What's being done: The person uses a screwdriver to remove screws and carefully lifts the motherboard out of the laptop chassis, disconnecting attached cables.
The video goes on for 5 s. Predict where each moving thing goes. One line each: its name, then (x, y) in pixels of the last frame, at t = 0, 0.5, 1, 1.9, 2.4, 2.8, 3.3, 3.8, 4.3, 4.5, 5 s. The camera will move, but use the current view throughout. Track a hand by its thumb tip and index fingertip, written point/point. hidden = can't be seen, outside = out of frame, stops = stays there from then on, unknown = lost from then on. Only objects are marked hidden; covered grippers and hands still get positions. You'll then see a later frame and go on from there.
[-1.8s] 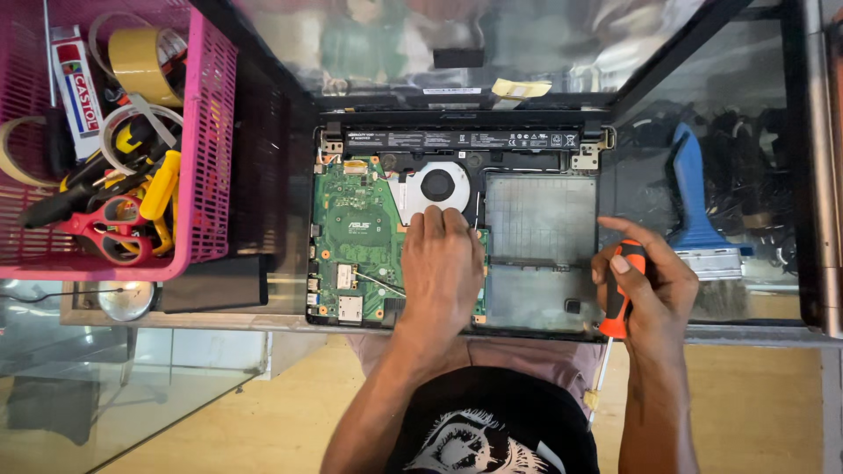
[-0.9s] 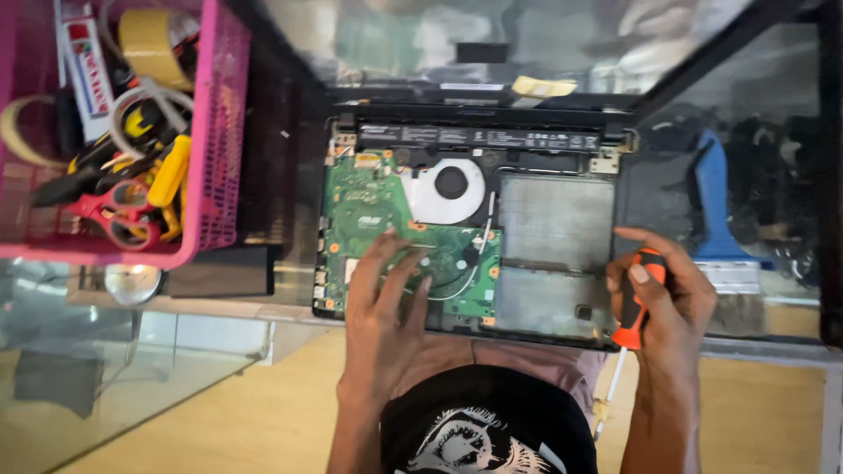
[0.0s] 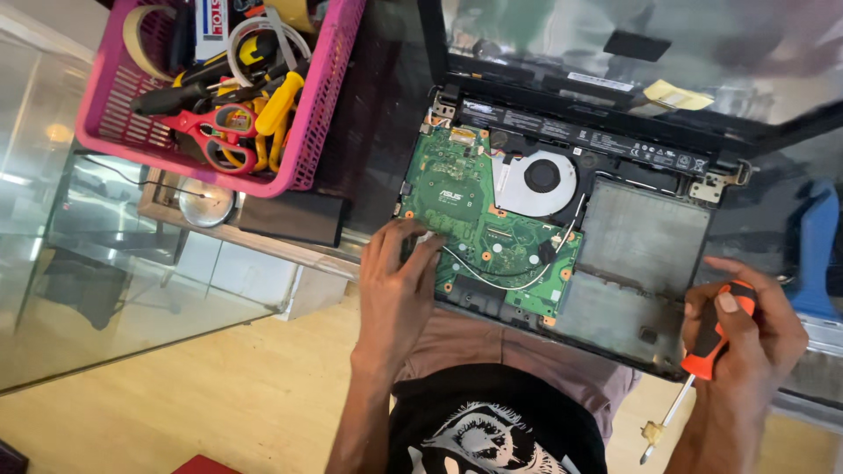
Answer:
white and black antenna wires: (531, 282) (529, 284) (533, 275) (529, 278) (529, 277) (544, 275) (533, 265) (543, 271) (548, 255) (547, 250) (540, 246)
left hand: (431, 252)/(442, 239) (421, 251)/(437, 243) (429, 230)/(432, 240) (416, 257)/(433, 246) (491, 284)/(491, 273) (494, 288)/(504, 277) (512, 291)/(503, 268) (527, 286)/(525, 284) (534, 270)/(532, 272) (536, 261)/(536, 261) (538, 253)/(547, 245)
right hand: (723, 295)/(715, 262) (723, 297)/(714, 264) (720, 299)/(714, 270) (724, 299)/(717, 270) (726, 308)/(722, 268) (601, 236)/(593, 205) (715, 280)/(708, 253) (728, 296)/(713, 270) (728, 300)/(711, 273) stops

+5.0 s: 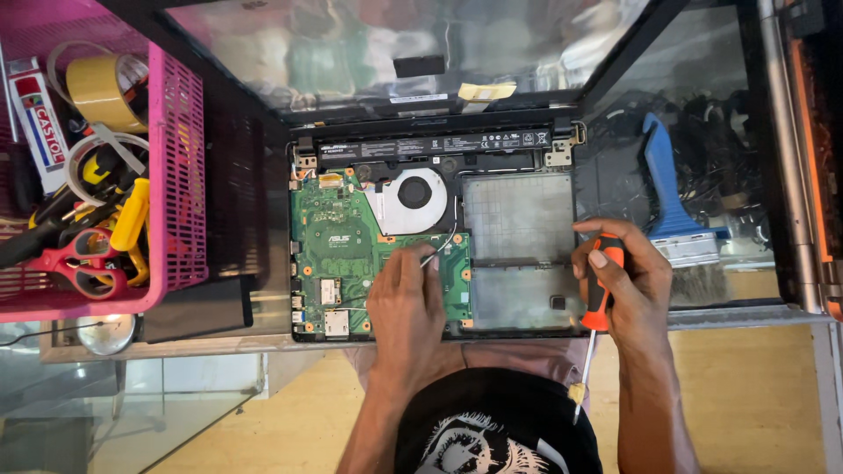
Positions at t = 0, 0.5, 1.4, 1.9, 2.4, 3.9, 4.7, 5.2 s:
white and black antenna wires: (433, 254) (433, 267) (378, 317) (438, 217) (446, 202) (362, 261) (358, 242) (360, 243)
left hand: (430, 263)/(434, 253) (436, 277)/(437, 252) (445, 241)/(446, 249) (425, 234)/(433, 229) (431, 210)/(448, 194) (449, 214)/(451, 185) (426, 213)/(442, 187) (438, 194)/(444, 187)

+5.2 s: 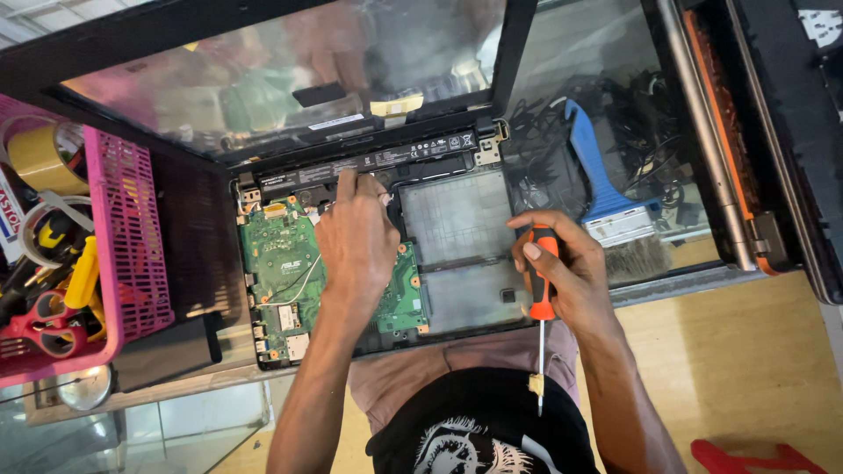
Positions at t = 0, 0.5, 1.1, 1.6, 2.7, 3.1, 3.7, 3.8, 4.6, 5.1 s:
orange and black screwdriver: (541, 290) (542, 289) (553, 292) (563, 291) (542, 296) (542, 291) (541, 291) (542, 292) (538, 298) (534, 296)
white and black antenna wires: (312, 269) (311, 273) (378, 274) (378, 274) (378, 274) (372, 285) (353, 271) (382, 299) stops
small piece of black tape: hidden hidden hidden (373, 273) (373, 273) (369, 270) (317, 273) (307, 273) (223, 389) (245, 379)
small piece of black tape: hidden (382, 196) (425, 220) hidden (659, 293) stops
left hand: (375, 212)/(380, 204) (368, 201)/(379, 200) (414, 223)/(423, 211) (724, 276)/(710, 284) (497, 299)/(518, 265) (357, 260)/(363, 245) (337, 272)/(350, 258) (307, 279)/(313, 266) (214, 392)/(231, 406) (232, 394)/(251, 409)
right hand: (529, 244)/(514, 219) (529, 244)/(514, 221) (533, 245)/(521, 226) (549, 244)/(532, 220) (529, 251)/(516, 235) (530, 251)/(514, 226) (531, 250)/(515, 227) (531, 251)/(516, 227) (527, 255)/(520, 233) (522, 255)/(518, 233)

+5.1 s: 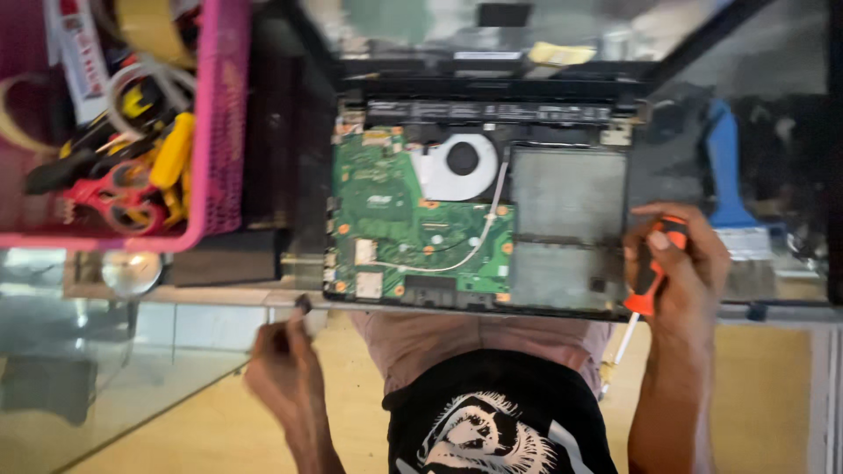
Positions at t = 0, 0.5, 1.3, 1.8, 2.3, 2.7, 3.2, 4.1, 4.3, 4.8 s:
orange and black screwdriver: (647, 282) (646, 283) (651, 281) (654, 278) (653, 279) (655, 281) (660, 283) (657, 298) stops
white and black antenna wires: (472, 253) (472, 253) (502, 159) (499, 143) (482, 116) (579, 211) (626, 258) (651, 289) (650, 285) (636, 236)
left hand: (292, 314)/(303, 333) (512, 207)/(491, 170) (486, 188)/(479, 175) (494, 151)/(490, 147) (482, 125)/(487, 126) (578, 233)/(583, 224) (635, 414)/(642, 396) (558, 171)/(596, 144) (579, 147)/(601, 146) (587, 109)/(604, 98)
right hand: (651, 237)/(639, 215) (652, 235)/(638, 209) (656, 236)/(639, 210) (657, 234)/(640, 208) (658, 234)/(640, 210) (659, 235)/(641, 209) (667, 233)/(648, 200) (656, 267)/(631, 230) (650, 271)/(625, 228) (655, 264)/(644, 195)

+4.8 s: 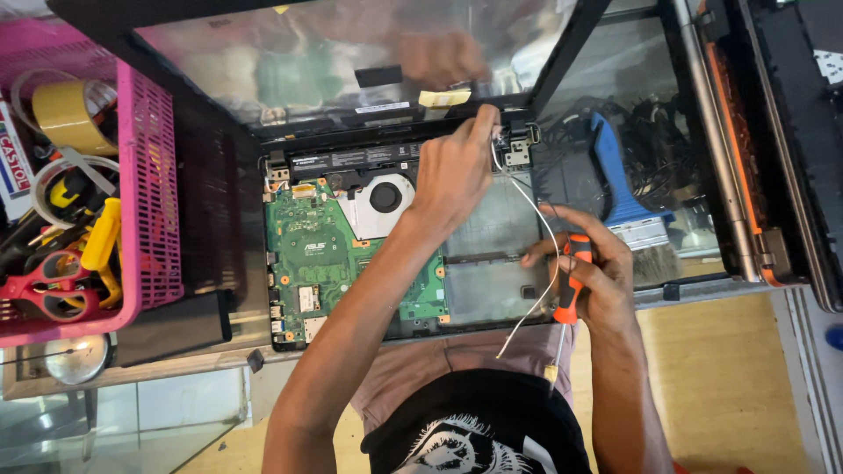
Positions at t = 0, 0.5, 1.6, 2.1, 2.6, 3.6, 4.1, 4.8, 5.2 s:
orange and black screwdriver: (568, 295) (567, 290) (569, 291) (564, 294) (557, 294) (559, 296) hidden hidden (509, 258)
white and black antenna wires: (553, 242) (510, 221) (610, 222) stops
left hand: (487, 139)/(497, 128) (482, 115)/(491, 118) (628, 372)/(646, 344) unknown
right hand: (561, 266)/(545, 207) (562, 255)/(542, 219) (562, 250)/(543, 208) (556, 257)/(541, 238) (548, 259)/(539, 237) (531, 250)/(525, 250) (446, 238)/(448, 206) (455, 226)/(445, 211) (441, 219)/(462, 199)

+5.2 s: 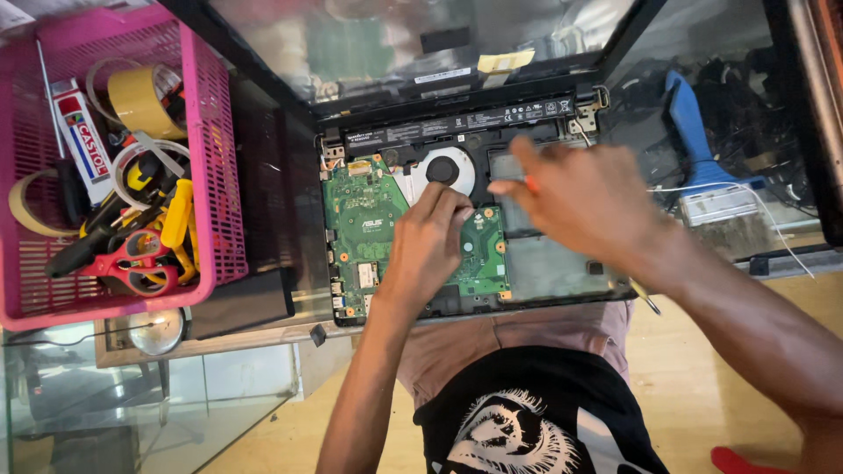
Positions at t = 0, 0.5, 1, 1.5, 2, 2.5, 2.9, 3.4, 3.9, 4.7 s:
orange and black screwdriver: (580, 230) (587, 254) (570, 252) (598, 273) (588, 269) (573, 276) (580, 265) (644, 258) (664, 287) (644, 285)
left hand: (467, 214)/(468, 211) (482, 220)/(477, 209) (465, 210)/(467, 204) (502, 312)/(500, 293) (485, 319)/(484, 291) (493, 310)/(489, 294) (504, 320)/(487, 295) (497, 321)/(486, 290) (488, 312)/(487, 285) (482, 315)/(488, 285)
right hand: (505, 191)/(527, 169) (533, 227)/(521, 210) (529, 241)/(519, 220) (584, 229)/(580, 224) (580, 211)/(574, 209) (539, 244)/(529, 236) (541, 244)/(536, 235) (655, 200)/(626, 208) (706, 256)/(673, 258) (691, 252)/(670, 250)

